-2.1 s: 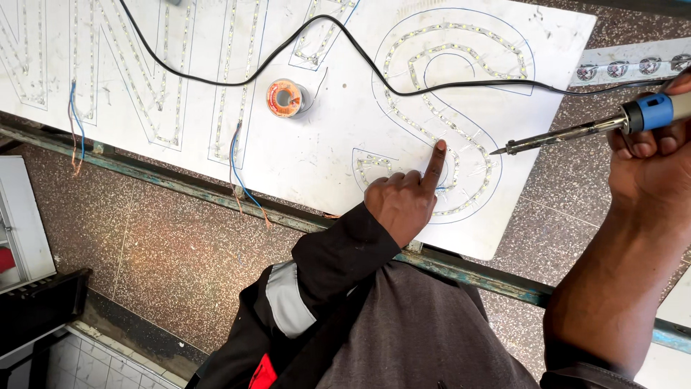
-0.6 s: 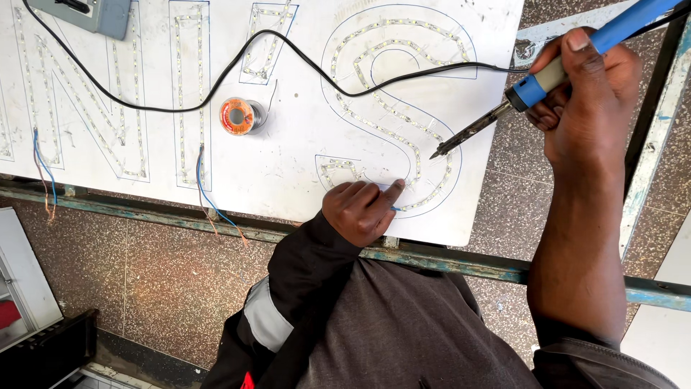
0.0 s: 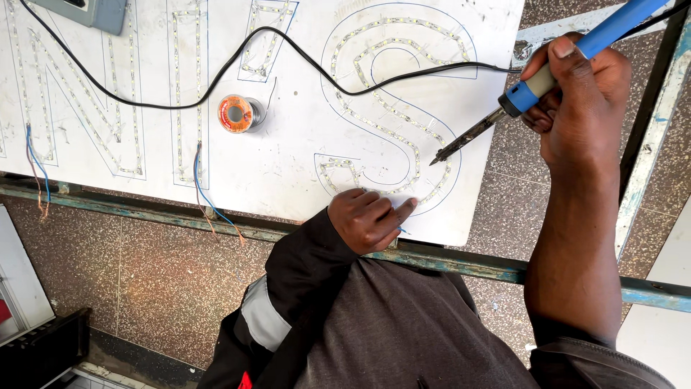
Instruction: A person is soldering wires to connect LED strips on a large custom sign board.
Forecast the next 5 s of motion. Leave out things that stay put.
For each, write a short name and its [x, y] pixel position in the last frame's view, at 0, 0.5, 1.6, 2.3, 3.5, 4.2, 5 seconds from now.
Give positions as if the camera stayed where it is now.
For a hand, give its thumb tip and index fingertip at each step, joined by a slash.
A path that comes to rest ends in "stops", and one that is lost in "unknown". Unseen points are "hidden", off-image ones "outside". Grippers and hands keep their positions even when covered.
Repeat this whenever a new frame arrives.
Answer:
blue-handled soldering iron: [523, 96] [539, 92] [558, 91] [546, 96] [545, 140] [565, 171] [519, 248]
left hand: [398, 217]/[415, 201] [406, 201]/[436, 178] [411, 201]/[444, 172] [406, 199]/[442, 172] [411, 194]/[440, 174] [410, 197]/[438, 174] [414, 203]/[436, 173]
right hand: [555, 40]/[530, 74] [574, 35]/[547, 71] [603, 30]/[574, 65] [577, 38]/[550, 78] [581, 101]/[556, 123] [630, 159]/[588, 172] [560, 280]/[556, 266]

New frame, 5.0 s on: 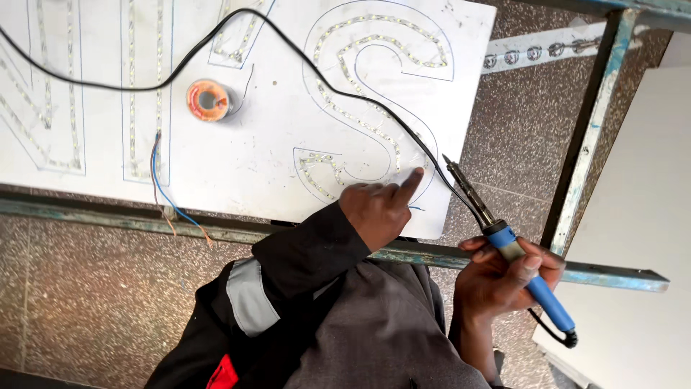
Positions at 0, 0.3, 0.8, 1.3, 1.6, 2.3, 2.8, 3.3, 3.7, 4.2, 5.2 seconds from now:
blue-handled soldering iron: [502, 237] [564, 286] [465, 254] [452, 265] [454, 258] [452, 252] [452, 252] [452, 251] [450, 253] stops
left hand: [395, 198]/[419, 168] [400, 181]/[424, 153] [404, 200]/[400, 197] [400, 198]/[437, 170] [398, 198]/[436, 165] stops
right hand: [542, 263]/[533, 252] [603, 331]/[585, 298] [484, 285]/[473, 265] [475, 294]/[464, 281] [477, 281]/[468, 271] [476, 276]/[464, 264] [476, 276]/[467, 265] [474, 273]/[464, 262] [473, 275]/[466, 267] [470, 277]/[464, 272] [470, 285]/[465, 270]

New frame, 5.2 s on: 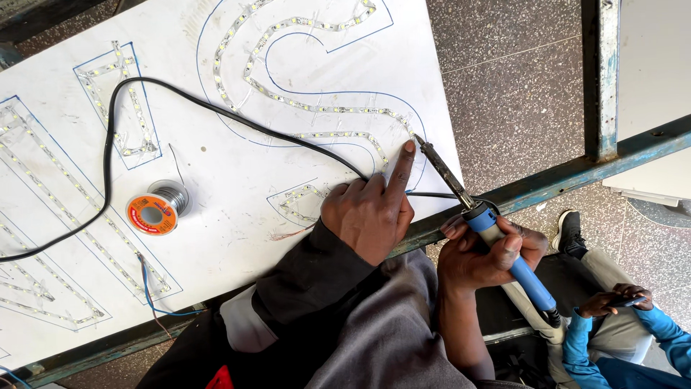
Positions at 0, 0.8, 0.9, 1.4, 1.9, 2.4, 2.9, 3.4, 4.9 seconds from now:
left hand: [397, 189]/[416, 141] [396, 190]/[412, 142] [396, 190]/[412, 142] [396, 190]/[413, 141] [396, 190]/[413, 142] [395, 190]/[414, 142] [395, 190]/[412, 142] [396, 189]/[412, 142] [394, 189]/[388, 138]
right hand: [518, 244]/[505, 224] [511, 247]/[497, 226] [511, 247]/[496, 225] [516, 250]/[501, 221] [506, 249]/[493, 226] [513, 251]/[501, 222] [507, 250]/[494, 224] [510, 251]/[497, 225] [503, 253]/[491, 231]

